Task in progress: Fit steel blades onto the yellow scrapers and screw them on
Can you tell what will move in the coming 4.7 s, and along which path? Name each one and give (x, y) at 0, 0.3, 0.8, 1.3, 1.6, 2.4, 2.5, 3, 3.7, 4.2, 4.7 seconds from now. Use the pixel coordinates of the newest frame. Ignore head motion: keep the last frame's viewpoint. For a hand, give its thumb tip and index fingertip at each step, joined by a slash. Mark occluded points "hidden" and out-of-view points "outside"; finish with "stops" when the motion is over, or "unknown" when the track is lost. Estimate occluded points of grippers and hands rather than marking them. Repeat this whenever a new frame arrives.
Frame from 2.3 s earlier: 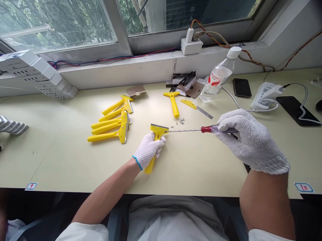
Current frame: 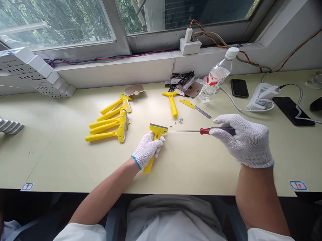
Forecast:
yellow scraper with steel blade: (154, 144) (155, 144) (155, 144) (154, 144) (154, 144) (154, 144) (154, 144) (156, 145) (160, 146) stops
screwdriver with red and clear handle: (205, 131) (206, 129) (205, 129) (205, 130) (204, 129) (203, 131) (205, 130) (206, 126) (205, 123) (203, 121) (203, 121)
left hand: (164, 145)/(163, 140) (164, 145)/(164, 141) (164, 145)/(163, 141) (164, 145)/(163, 140) (164, 145)/(162, 140) (164, 144)/(163, 140) (164, 144)/(162, 139) (166, 143)/(165, 141) (168, 138)/(167, 138) (168, 143)/(167, 144) (168, 143)/(168, 144)
right hand: (211, 131)/(215, 125) (214, 130)/(215, 130) (214, 132)/(217, 130) (212, 131)/(214, 128) (211, 132)/(213, 130) (208, 131)/(213, 122) (209, 133)/(211, 127) (210, 126)/(216, 114) (199, 123)/(201, 121) (176, 128)/(178, 122) (179, 137)/(179, 131)

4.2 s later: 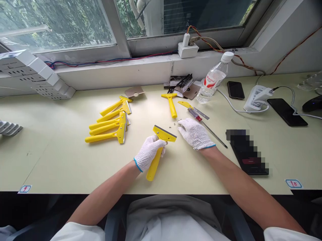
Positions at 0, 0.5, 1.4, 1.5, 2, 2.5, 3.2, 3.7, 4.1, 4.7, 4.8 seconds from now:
yellow scraper with steel blade: (159, 149) (159, 148) (161, 153) (161, 153) (165, 146) (156, 143) (155, 138) (165, 150) stops
small metal screw: hidden hidden hidden hidden hidden hidden (177, 124) (174, 129) (174, 130) hidden hidden
left hand: (167, 143)/(167, 144) (167, 143)/(167, 144) (169, 148)/(170, 151) (169, 148)/(169, 150) (166, 151)/(174, 137) (162, 140)/(161, 128) (158, 135)/(155, 124) (171, 146)/(171, 134) (172, 147)/(173, 136) stops
right hand: (175, 129)/(177, 122) (177, 137)/(178, 131) (172, 142)/(173, 139) (172, 143)/(173, 143) (177, 130)/(178, 137) (168, 131)/(168, 124) (172, 128)/(173, 122) (177, 131)/(178, 132) (176, 133)/(177, 133) (177, 133)/(174, 134) (175, 134)/(174, 135)

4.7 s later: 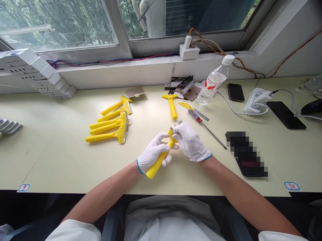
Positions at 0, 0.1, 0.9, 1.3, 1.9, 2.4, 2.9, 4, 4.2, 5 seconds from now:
yellow scraper with steel blade: (165, 152) (165, 152) (166, 152) (166, 153) (166, 151) (162, 147) (162, 147) (163, 150) (163, 150) (157, 144)
screwdriver with red and clear handle: (201, 122) (201, 122) (201, 122) (201, 122) (202, 122) (212, 111) (215, 117) (217, 118) (218, 118) (205, 122)
small metal screw: hidden hidden hidden hidden (172, 136) (168, 132) (168, 132) (172, 135) (172, 136) (164, 127)
left hand: (171, 148)/(171, 138) (171, 147)/(171, 137) (173, 148)/(174, 138) (172, 149)/(174, 138) (170, 147)/(172, 138) (166, 144)/(167, 134) (166, 143)/(167, 134) (167, 147)/(169, 138) (168, 147)/(170, 138) (163, 139)/(161, 130)
right hand: (177, 134)/(174, 135) (175, 135)/(174, 136) (176, 136)/(174, 135) (176, 137)/(176, 138) (198, 122)/(200, 117) (205, 116)/(205, 110) (216, 114)/(216, 113) (216, 114)/(218, 114) (216, 116)/(218, 115) (230, 123)/(233, 113)

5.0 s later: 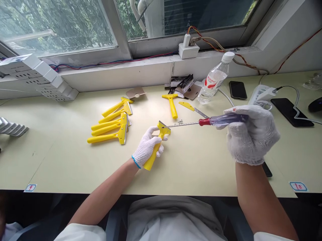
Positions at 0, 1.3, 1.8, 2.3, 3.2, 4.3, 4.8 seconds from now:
yellow scraper with steel blade: (157, 144) (155, 143) (158, 149) (159, 151) (156, 145) stops
screwdriver with red and clear handle: (205, 122) (204, 125) (209, 127) (215, 129) (207, 124) (205, 126) (205, 127)
small metal screw: (164, 127) (163, 127) (169, 134) (170, 137) (164, 127) stops
left hand: (163, 139)/(161, 130) (162, 139)/(160, 130) (166, 145)/(167, 137) (168, 147)/(168, 140) (164, 140)/(162, 131) stops
right hand: (230, 122)/(233, 112) (214, 125)/(219, 119) unknown

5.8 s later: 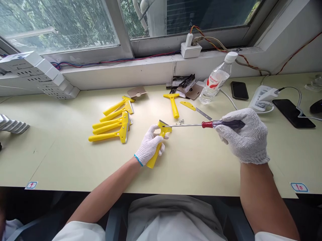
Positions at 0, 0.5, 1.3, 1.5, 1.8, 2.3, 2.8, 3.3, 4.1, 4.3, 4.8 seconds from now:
yellow scraper with steel blade: (159, 143) (157, 138) (127, 132) (131, 132) stops
screwdriver with red and clear handle: (207, 125) (220, 119) (202, 122) stops
yellow scraper handle: (174, 104) (174, 104) (174, 104) (174, 104) (174, 104) (169, 105) (169, 127) (174, 133) (169, 149) (165, 153) (163, 156)
steel blade: (204, 114) (204, 114) (204, 114) (204, 114) (204, 114) (203, 112) (200, 107) (200, 114) (186, 131) (178, 136) (179, 142)
left hand: (165, 138)/(162, 129) (161, 139)/(162, 125) (134, 130)/(136, 123) (149, 133)/(149, 122) (177, 115)/(171, 109) (170, 110)/(168, 109) (165, 138)/(169, 129) (170, 142)/(168, 143) (173, 149)/(175, 147) (176, 145)/(178, 145) (177, 143)/(174, 147)
right hand: (215, 125)/(224, 120) (215, 115)/(208, 125) (193, 125)/(196, 119) (195, 123)/(196, 119) (205, 115)/(210, 111) unknown

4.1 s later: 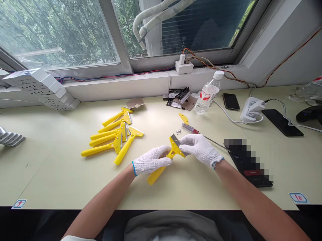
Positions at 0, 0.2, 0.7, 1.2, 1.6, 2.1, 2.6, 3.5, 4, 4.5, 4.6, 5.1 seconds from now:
screwdriver with red and clear handle: (198, 133) (198, 133) (198, 133) (198, 133) (198, 133) (205, 128) (210, 125) (215, 126) stops
yellow scraper handle: (167, 161) (162, 165) (161, 168) (161, 166) (161, 166) (161, 164) stops
steel blade: (180, 145) (173, 149) (174, 154) (173, 151) (173, 151) (172, 149) (173, 149) (173, 150) (173, 150) (173, 149) (172, 150) hidden
yellow plastic clamp plate: (184, 118) (184, 118) (184, 118) (184, 118) (184, 118) (184, 118) (186, 113) (184, 124) (187, 126) (176, 145) (174, 147) (170, 152)
left hand: (171, 160)/(173, 158) (173, 156)/(176, 156) (175, 154)/(172, 158) (172, 150)/(167, 157) (172, 150)/(168, 157) (171, 150)/(167, 155) (171, 150)/(170, 154) (172, 154)/(172, 155) (171, 158)/(173, 155) stops
right hand: (177, 148)/(175, 145) (173, 154)/(173, 153) (173, 155)/(174, 156) (177, 137)/(178, 132) (179, 137)/(180, 130) (185, 131)/(188, 124) (184, 126)/(189, 115) (185, 125)/(188, 122) (185, 122)/(186, 121) (175, 139)/(173, 140) (173, 142)/(170, 142) (171, 148)/(170, 145)

